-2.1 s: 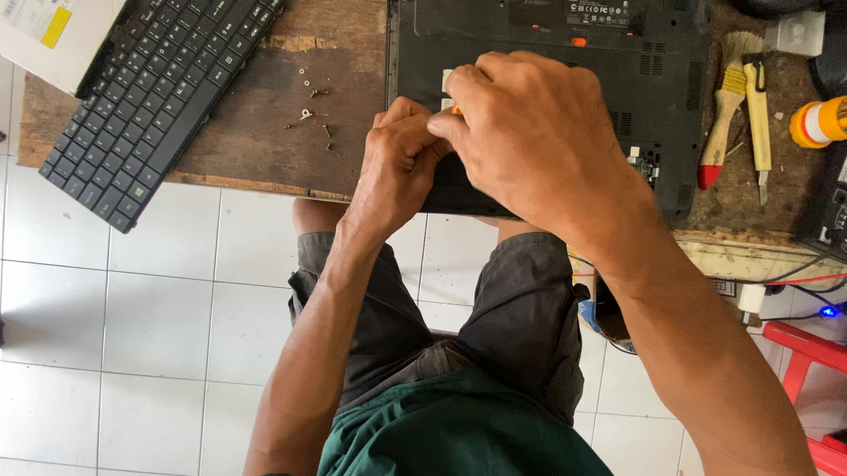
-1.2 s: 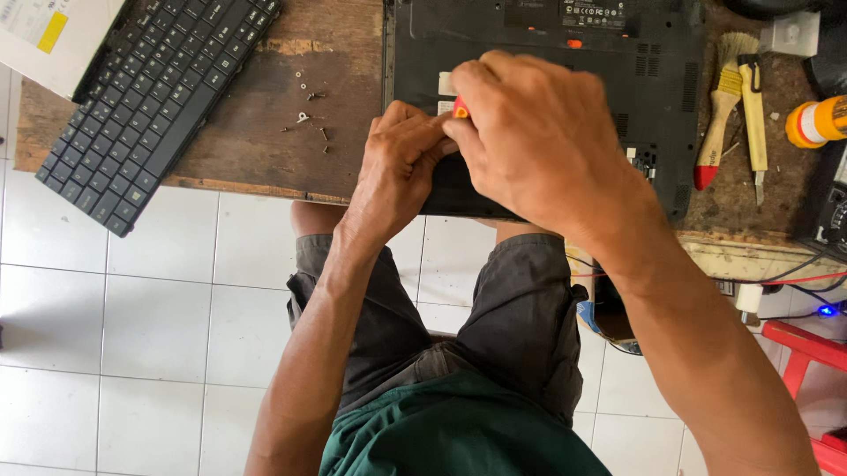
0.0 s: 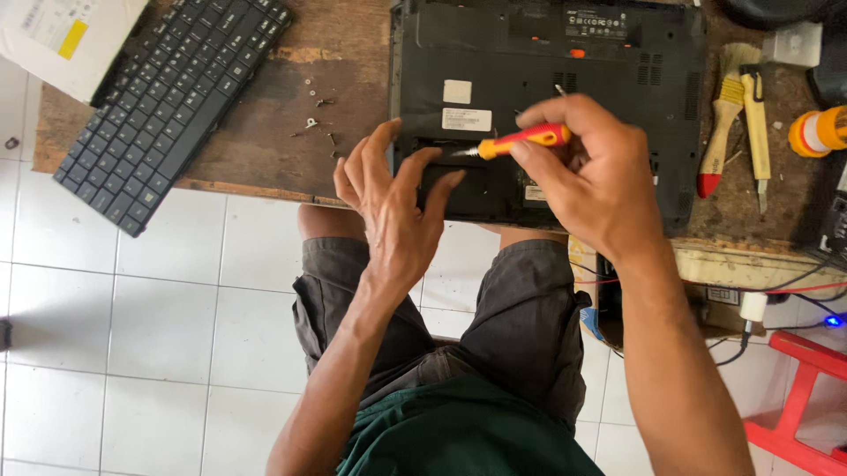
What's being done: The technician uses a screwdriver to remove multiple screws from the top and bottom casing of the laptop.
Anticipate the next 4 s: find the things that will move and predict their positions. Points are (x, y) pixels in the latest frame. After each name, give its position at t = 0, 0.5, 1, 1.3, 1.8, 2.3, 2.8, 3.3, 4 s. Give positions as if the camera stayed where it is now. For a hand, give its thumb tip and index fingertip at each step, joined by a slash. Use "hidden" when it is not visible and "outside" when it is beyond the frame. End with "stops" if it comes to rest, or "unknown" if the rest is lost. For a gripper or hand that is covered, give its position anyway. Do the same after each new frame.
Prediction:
red and yellow screwdriver: (513, 141) (557, 138) (558, 139) (560, 142) (559, 144) (560, 143) (562, 142) (559, 140) (487, 173)
left hand: (457, 171)/(439, 157) (416, 172)/(411, 167) (282, 141)/(272, 113) (281, 144)/(265, 112) (327, 104)/(315, 101) (308, 95)/(301, 96) (287, 96)/(287, 89) (346, 119)/(344, 93) (416, 146)/(416, 113)
right hand: (512, 145)/(519, 130) (570, 148)/(580, 137) (570, 147)/(584, 142) (571, 155)/(585, 147) (570, 155)/(584, 148) (572, 155)/(586, 148) (574, 154)/(588, 148) (564, 154)/(575, 138) (497, 178)/(494, 169)

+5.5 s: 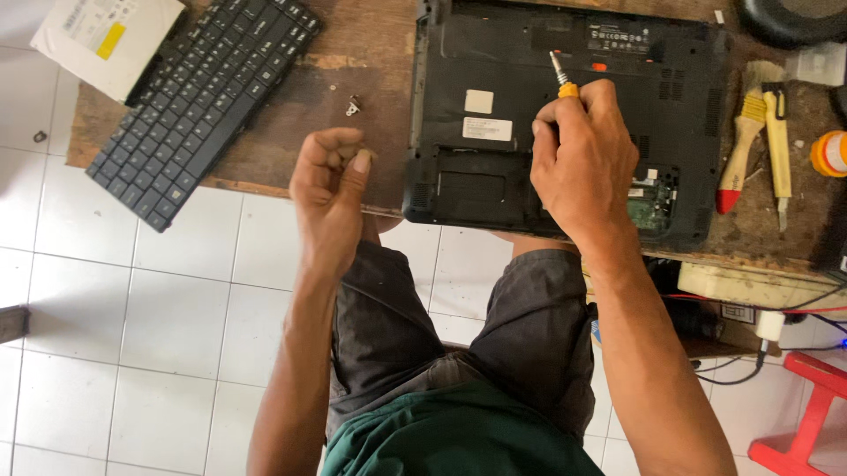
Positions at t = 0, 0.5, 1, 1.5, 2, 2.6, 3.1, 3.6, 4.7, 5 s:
red and yellow screwdriver: (569, 95) (356, 98) (440, 107) (506, 169) (537, 206) (597, 113) (568, 135) (530, 151) (499, 155) (500, 152)
silver screwdriver bit: (586, 107) (586, 107) (586, 107) (586, 107) (586, 107) (560, 125) (536, 140) hidden hidden hidden
left hand: (364, 155)/(357, 138) (297, 181)/(291, 167) (348, 182)/(334, 161) (464, 192)/(446, 158) (458, 178)/(462, 151) (459, 174)/(466, 141) (464, 168)/(471, 156) (477, 162)/(483, 136) (469, 166)/(470, 122) (466, 177)/(469, 135)
right hand: (542, 125)/(549, 124) (374, 118)/(375, 134) (444, 138)/(410, 120) (479, 196)/(472, 184) (522, 210)/(526, 180) (581, 119)/(596, 111) (536, 145)/(535, 121) (505, 148)/(502, 138) (484, 158)/(493, 152) (485, 156)/(493, 149)

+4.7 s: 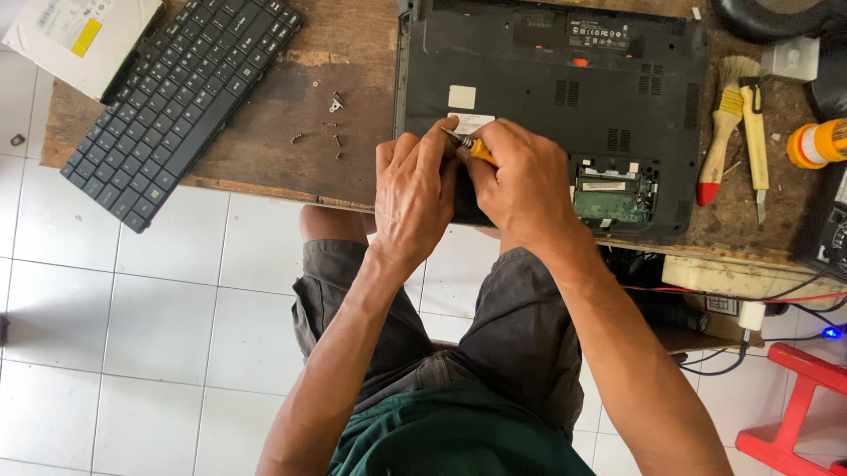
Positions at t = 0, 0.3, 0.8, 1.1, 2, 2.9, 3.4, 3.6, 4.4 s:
red and yellow screwdriver: (482, 149) (483, 147) (478, 146) (473, 142) (466, 152) (461, 152) (461, 156) (468, 156) (468, 160)
left hand: (453, 161)/(452, 117) (450, 172)/(451, 130) (441, 174)/(445, 134) (449, 174)/(438, 131) (444, 164)/(421, 111) (441, 164)/(423, 109) (446, 162)/(419, 107) (444, 160)/(421, 107) (442, 168)/(423, 107)
right hand: (467, 153)/(476, 147) (468, 151)/(476, 144) (467, 151)/(472, 144) (463, 149)/(471, 144) (462, 159)/(469, 147) (449, 159)/(468, 155) (454, 161)/(468, 157) (455, 160)/(472, 150) (464, 168)/(459, 135)

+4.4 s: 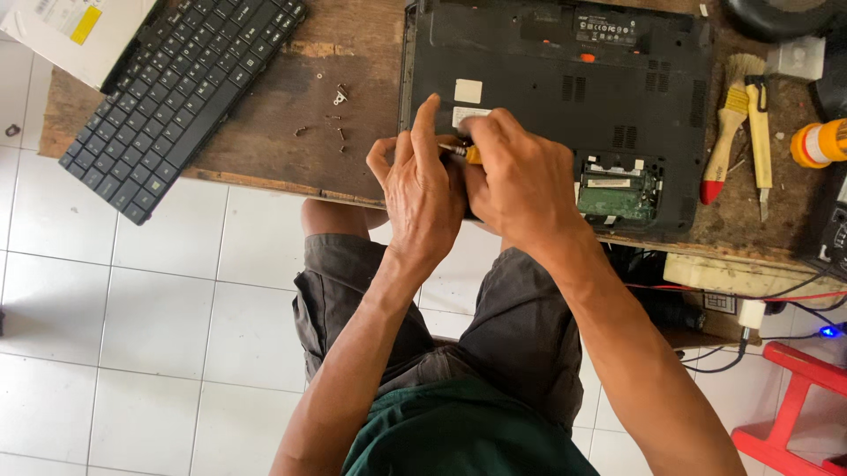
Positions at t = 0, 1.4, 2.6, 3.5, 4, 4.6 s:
red and yellow screwdriver: (472, 155) (530, 139) (618, 158) (437, 195) (419, 203) (423, 191)
silver screwdriver bit: hidden (478, 145) (551, 150) (391, 196) (385, 199) (398, 171)
left hand: (446, 163)/(428, 99) (422, 171)/(415, 148) (355, 197)/(348, 168) (394, 242)/(360, 207) (394, 243)/(361, 207) (398, 210)/(384, 190)
right hand: (469, 162)/(464, 129) (494, 135)/(493, 137) (579, 153)/(577, 147) (410, 188)/(410, 190) (409, 197)/(408, 199) (392, 185)/(394, 188)

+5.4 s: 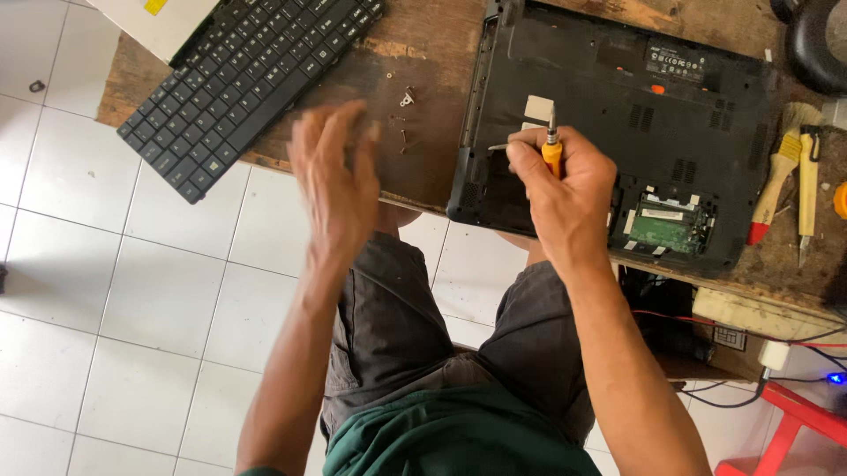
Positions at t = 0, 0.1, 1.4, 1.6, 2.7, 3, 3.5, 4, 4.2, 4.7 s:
red and yellow screwdriver: (552, 152) (543, 165) (501, 227) (503, 225) (514, 211) (510, 233) (526, 219) (538, 217) stops
silver screwdriver bit: (499, 147) (489, 144) (362, 114) (370, 106) (363, 116) stops
left hand: (368, 125)/(367, 109) (431, 161)/(428, 139) (350, 117)/(357, 111) (363, 109)/(365, 104) (454, 184)/(461, 181) (473, 214)/(478, 208) (420, 77)/(396, 87) (412, 65)/(394, 74) (373, 63)/(378, 58) (405, 76)/(387, 80)
right hand: (513, 146)/(511, 146) (503, 158)/(500, 158) (494, 235)/(491, 218) (497, 230)/(496, 214) (492, 210)/(491, 185) (488, 235)/(484, 217) (523, 226)/(520, 205) (535, 222)/(531, 204) stops

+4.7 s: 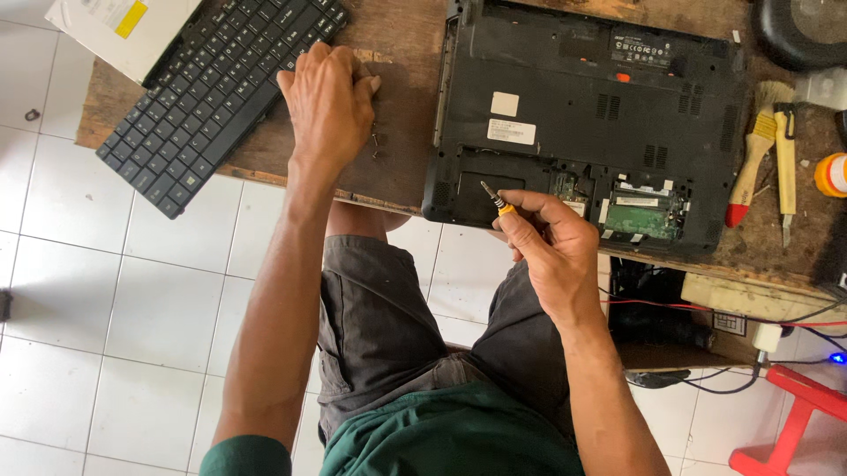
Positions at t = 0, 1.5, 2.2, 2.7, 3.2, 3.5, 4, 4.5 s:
red and yellow screwdriver: (507, 212) (504, 210) (505, 218) (489, 214) (469, 213) (456, 215) hidden hidden
left hand: (375, 82)/(356, 87) (440, 207)/(433, 203) (430, 219)/(433, 204) (435, 215)/(423, 198) (434, 217)/(423, 194) (433, 218)/(423, 194) (426, 218)/(422, 193) (430, 205)/(435, 204)
right hand: (506, 217)/(502, 199) (501, 219)/(502, 200) (495, 228)/(504, 190) (487, 225)/(476, 209) (468, 216)/(461, 204) (465, 211)/(447, 210) (390, 204)/(435, 184) (380, 212)/(467, 199)

